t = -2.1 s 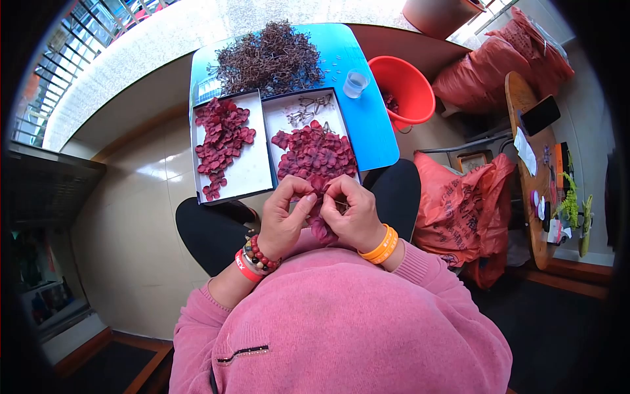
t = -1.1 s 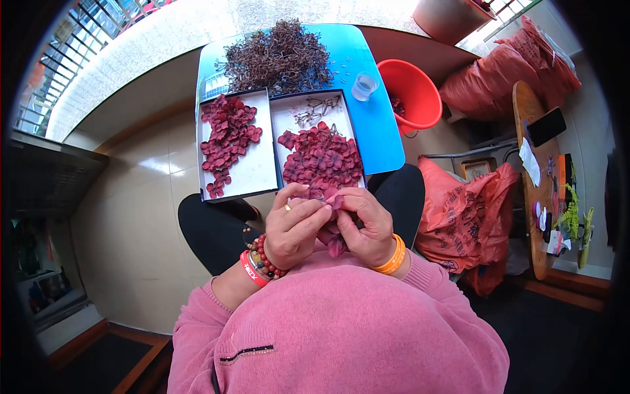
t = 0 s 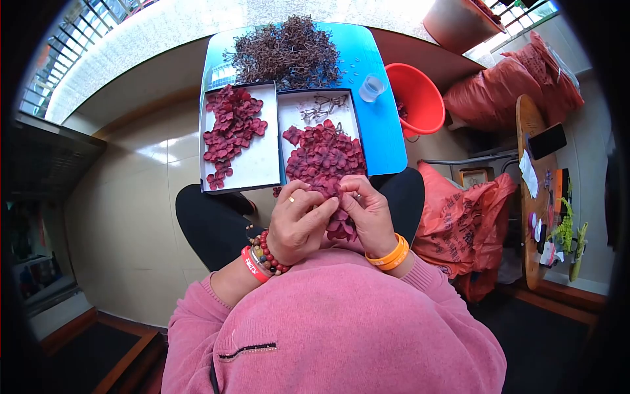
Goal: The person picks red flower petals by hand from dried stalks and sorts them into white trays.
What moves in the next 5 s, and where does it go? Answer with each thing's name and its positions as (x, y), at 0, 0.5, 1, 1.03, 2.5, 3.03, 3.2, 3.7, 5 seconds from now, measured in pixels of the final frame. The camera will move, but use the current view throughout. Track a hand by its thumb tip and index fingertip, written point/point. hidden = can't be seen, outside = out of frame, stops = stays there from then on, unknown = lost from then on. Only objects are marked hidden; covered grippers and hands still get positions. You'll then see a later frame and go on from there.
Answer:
dark red flower cluster: (338, 213) (338, 215) (335, 224) (335, 224) (327, 169) (424, 72) (420, 67) hidden hidden
left hand: (324, 212)/(336, 202) (320, 202)/(322, 194) (320, 204)/(326, 199) (320, 205)/(325, 199) (295, 192)/(301, 200) (291, 190)/(296, 195) (291, 189)/(296, 193) (286, 190)/(291, 195) (308, 187)/(316, 186)
right hand: (341, 192)/(338, 188) (340, 200)/(338, 199) (333, 205)/(335, 200) (333, 204)/(334, 200) (338, 172)/(343, 181) (426, 90)/(415, 102) (383, 108)/(383, 112) (332, 130)/(332, 128) (324, 197)/(326, 191)

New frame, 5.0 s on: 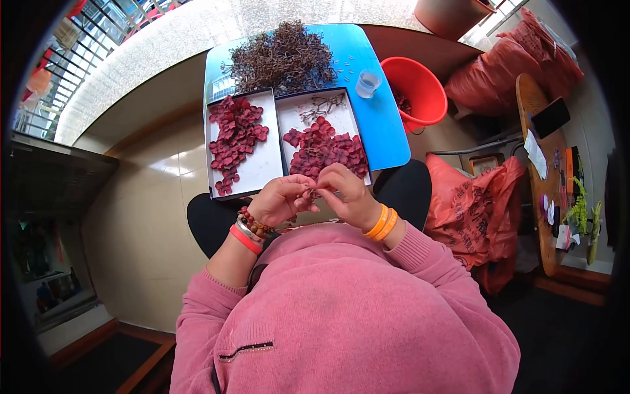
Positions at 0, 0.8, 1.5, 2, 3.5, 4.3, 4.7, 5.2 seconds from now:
small brown sprig with red petals: (312, 194) (316, 193) (325, 201) (329, 199) (332, 200) (327, 187) (314, 187) (315, 187)
left hand: (305, 185)/(314, 183) (312, 188)/(315, 196) (324, 200)/(323, 207) (327, 197)/(326, 205) (313, 186)/(301, 186) (306, 168)/(308, 172) (301, 176)/(309, 182) (310, 181)/(312, 184)
right hand: (321, 193)/(322, 187) (319, 197)/(322, 193) (328, 205)/(329, 204) (332, 205)/(334, 206) (329, 202)/(332, 201) (329, 195)/(329, 194) (324, 187)/(326, 188) (322, 188)/(325, 186)

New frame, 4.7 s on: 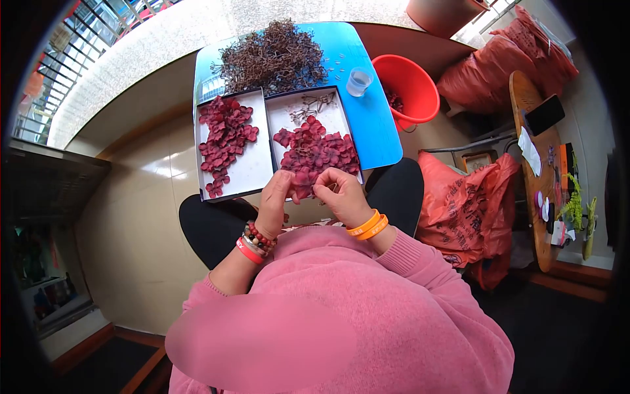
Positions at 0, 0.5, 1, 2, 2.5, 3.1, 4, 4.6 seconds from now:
small brown sprig with red petals: (304, 188) (305, 188) (306, 189) (307, 187) (315, 197) (313, 198) (324, 199) (319, 195)
left hand: (291, 178)/(299, 183) (300, 182)/(302, 186) (302, 183)/(304, 188) (301, 198)/(309, 192) (308, 208)/(315, 202) (309, 212)/(314, 205) (310, 212)/(318, 202) (306, 194)/(299, 177)
right hand: (314, 188)/(316, 189) (313, 189)/(315, 187) (315, 188)/(317, 185) (315, 194)/(315, 190) (319, 200)/(319, 196) (318, 203)/(317, 197) (320, 200)/(319, 197) (318, 195)/(318, 196)

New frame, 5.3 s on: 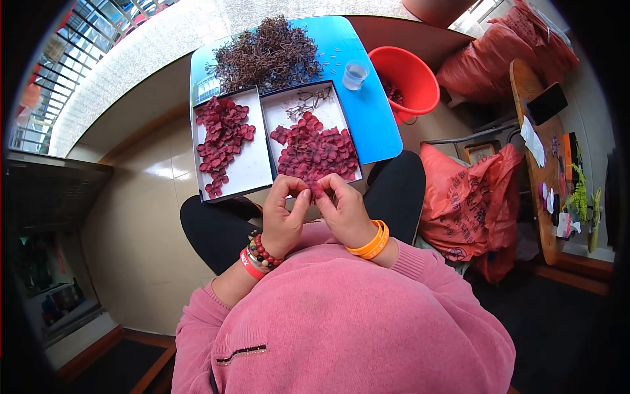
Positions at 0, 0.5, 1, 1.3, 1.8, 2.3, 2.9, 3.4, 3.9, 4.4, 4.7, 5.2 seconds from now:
small brown sprig with red petals: (315, 190) (319, 193) (319, 193) (316, 193) (313, 192) (317, 201) (307, 203) (306, 205) (306, 200) (302, 201) (304, 198) (310, 200)
left hand: (307, 192)/(305, 189) (309, 193)/(307, 189) (312, 197)/(310, 191) (306, 200)/(308, 194) (307, 201)/(307, 195) (310, 210)/(309, 203) (304, 208)/(302, 193) (295, 203)/(298, 189) (292, 200)/(289, 193) (300, 198)/(300, 199) (298, 198)/(297, 199) (299, 192)/(307, 178)
right hand: (315, 193)/(317, 189) (316, 194)/(315, 194) (321, 189)/(317, 190) (320, 192)/(314, 192) (317, 192)/(310, 192) (321, 207)/(317, 203) (309, 202)/(310, 204) (310, 197)/(307, 190) (314, 196)/(318, 185) (308, 209)/(303, 199) (312, 202)/(308, 193) (319, 194)/(314, 181)

